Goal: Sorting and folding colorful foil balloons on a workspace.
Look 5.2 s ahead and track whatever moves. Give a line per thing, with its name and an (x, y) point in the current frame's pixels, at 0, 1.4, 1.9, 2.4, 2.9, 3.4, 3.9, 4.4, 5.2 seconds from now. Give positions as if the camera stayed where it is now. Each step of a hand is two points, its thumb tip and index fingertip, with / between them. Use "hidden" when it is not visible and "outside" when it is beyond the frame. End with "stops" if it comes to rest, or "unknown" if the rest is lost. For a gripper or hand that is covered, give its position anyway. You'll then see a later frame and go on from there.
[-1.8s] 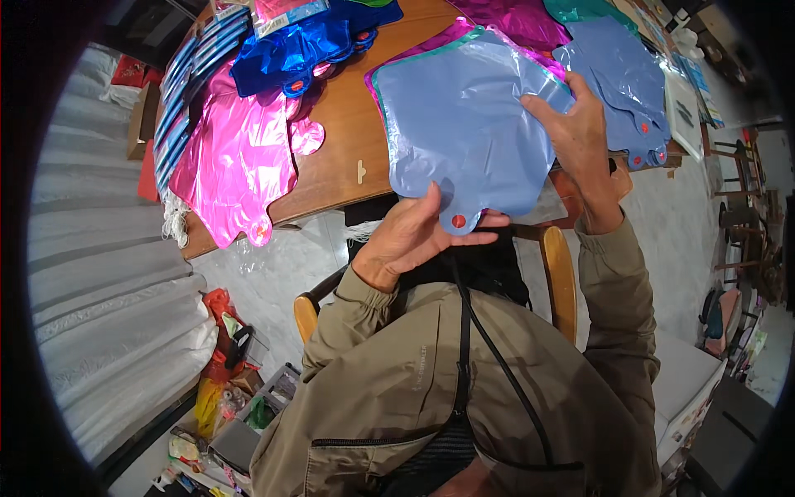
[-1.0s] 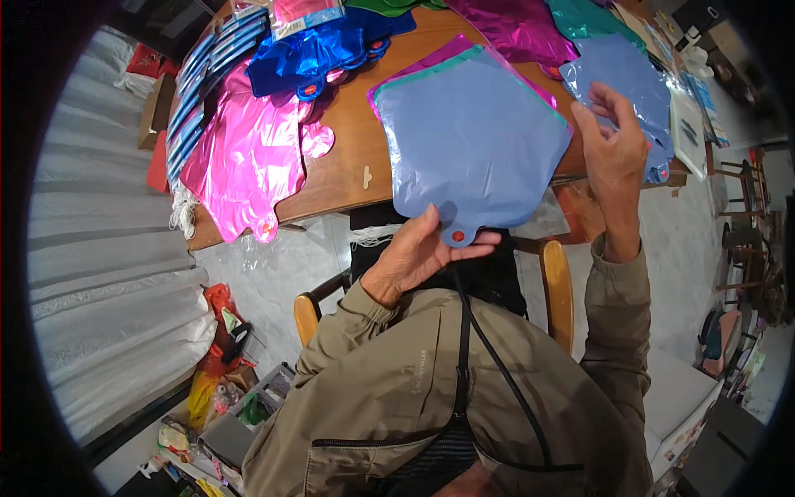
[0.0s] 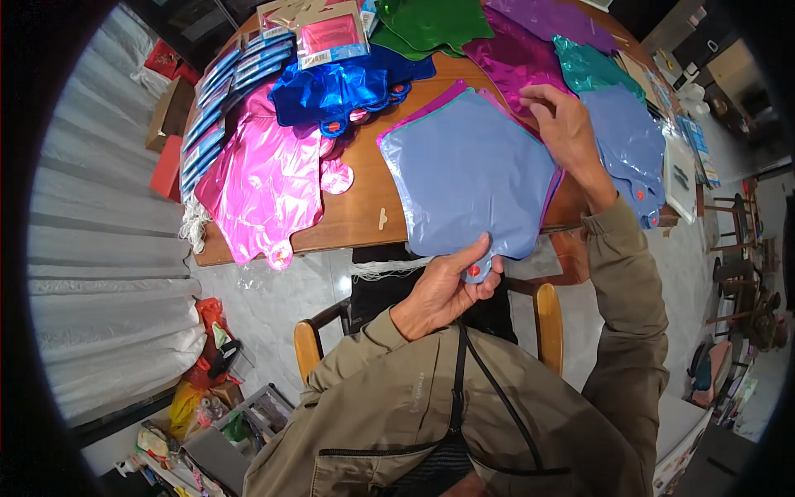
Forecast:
left hand: (482, 236)/(494, 253) (481, 238)/(487, 256) (479, 239)/(488, 255) (477, 239)/(488, 250) (472, 239)/(481, 257) (469, 238)/(478, 248) (467, 241)/(475, 252) (467, 239)/(480, 259) (472, 238)/(495, 262)
right hand: (525, 116)/(518, 103) (424, 111)/(411, 115) (455, 69)/(438, 73) (488, 61)/(469, 61) (474, 88)/(464, 86) (582, 158)/(591, 174) (574, 173)/(575, 185) (564, 162)/(564, 154) (537, 209)/(545, 201)

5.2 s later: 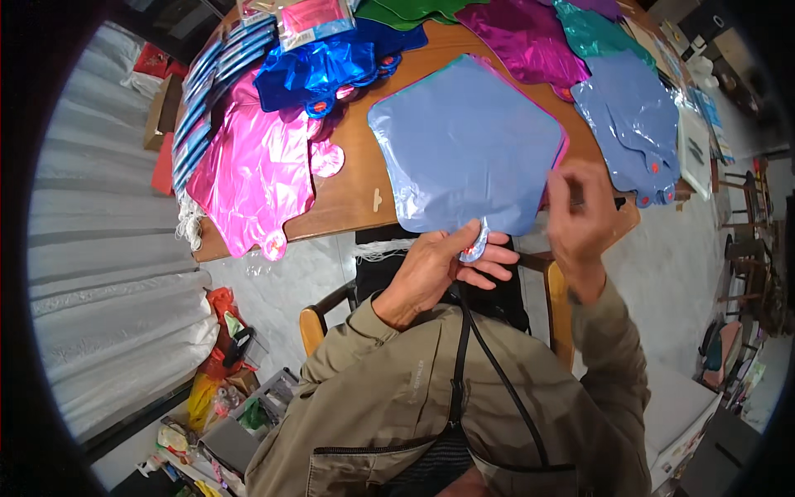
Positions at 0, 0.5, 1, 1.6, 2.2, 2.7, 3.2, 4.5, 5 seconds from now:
stack of foil balloons (light blue, teal and pink layers): (467, 147) (462, 159) (463, 165) (468, 154) (458, 142) (455, 139) (461, 139) (465, 134) (466, 132)
left hand: (476, 216)/(502, 240) (473, 234)/(501, 255) (438, 225)/(451, 232) (410, 150)/(398, 135) (397, 138)/(376, 119) (403, 121)/(379, 99) (401, 164)/(412, 113) (409, 141)/(429, 107) (415, 142)/(437, 109)
right hand: (546, 182)/(554, 173) (509, 222)/(500, 243) (508, 216)/(503, 224) (509, 208)/(508, 218) (452, 148)/(436, 119) (445, 153)/(432, 126) (441, 157)/(431, 132) (455, 153)/(447, 138) (456, 151)/(445, 135)

